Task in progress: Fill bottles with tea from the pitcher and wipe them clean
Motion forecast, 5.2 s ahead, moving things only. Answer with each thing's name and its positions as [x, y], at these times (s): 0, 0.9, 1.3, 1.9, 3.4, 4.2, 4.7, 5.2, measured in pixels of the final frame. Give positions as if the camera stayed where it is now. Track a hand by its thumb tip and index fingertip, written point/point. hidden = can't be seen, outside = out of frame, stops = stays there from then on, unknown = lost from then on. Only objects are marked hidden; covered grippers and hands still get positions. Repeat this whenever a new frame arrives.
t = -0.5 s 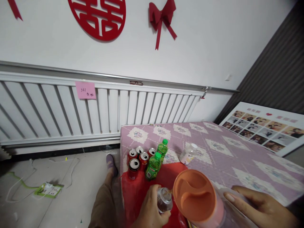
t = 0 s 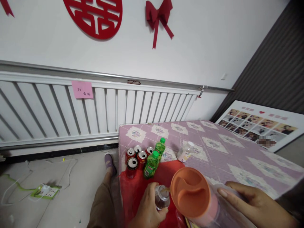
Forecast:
clear pitcher with orange lid: [201, 203] [202, 204] [202, 204] [202, 205] hidden [200, 205] [201, 208] [190, 182]

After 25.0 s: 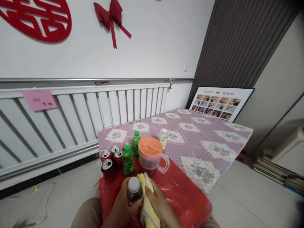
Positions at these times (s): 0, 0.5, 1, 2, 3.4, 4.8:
small clear plastic bottle: [134, 194] [132, 196] [131, 197] [130, 196] [130, 197] [128, 197]
yellow cloth: [148, 201] [146, 202] [145, 205] [143, 200] [144, 207] [141, 203]
white bottle cap: [134, 184] [132, 186] [131, 187] [130, 187] [130, 187] [127, 187]
left hand: [140, 200]/[135, 179] [139, 209]/[137, 181] [138, 202]/[128, 175] [135, 200]/[130, 177] [133, 202]/[131, 180] [129, 206]/[130, 184]
right hand: [145, 185]/[142, 173] [144, 189]/[143, 175] [145, 194]/[147, 179] [141, 188]/[141, 171] [145, 201]/[142, 182] [144, 204]/[137, 184]

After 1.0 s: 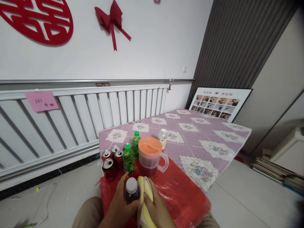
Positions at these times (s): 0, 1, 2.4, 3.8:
left hand: [139, 200]/[129, 174] [136, 197]/[131, 175] [133, 199]/[131, 178] [130, 203]/[131, 183]
right hand: [145, 192]/[147, 178] [141, 186]/[141, 170] [145, 199]/[142, 180] [144, 201]/[137, 182]

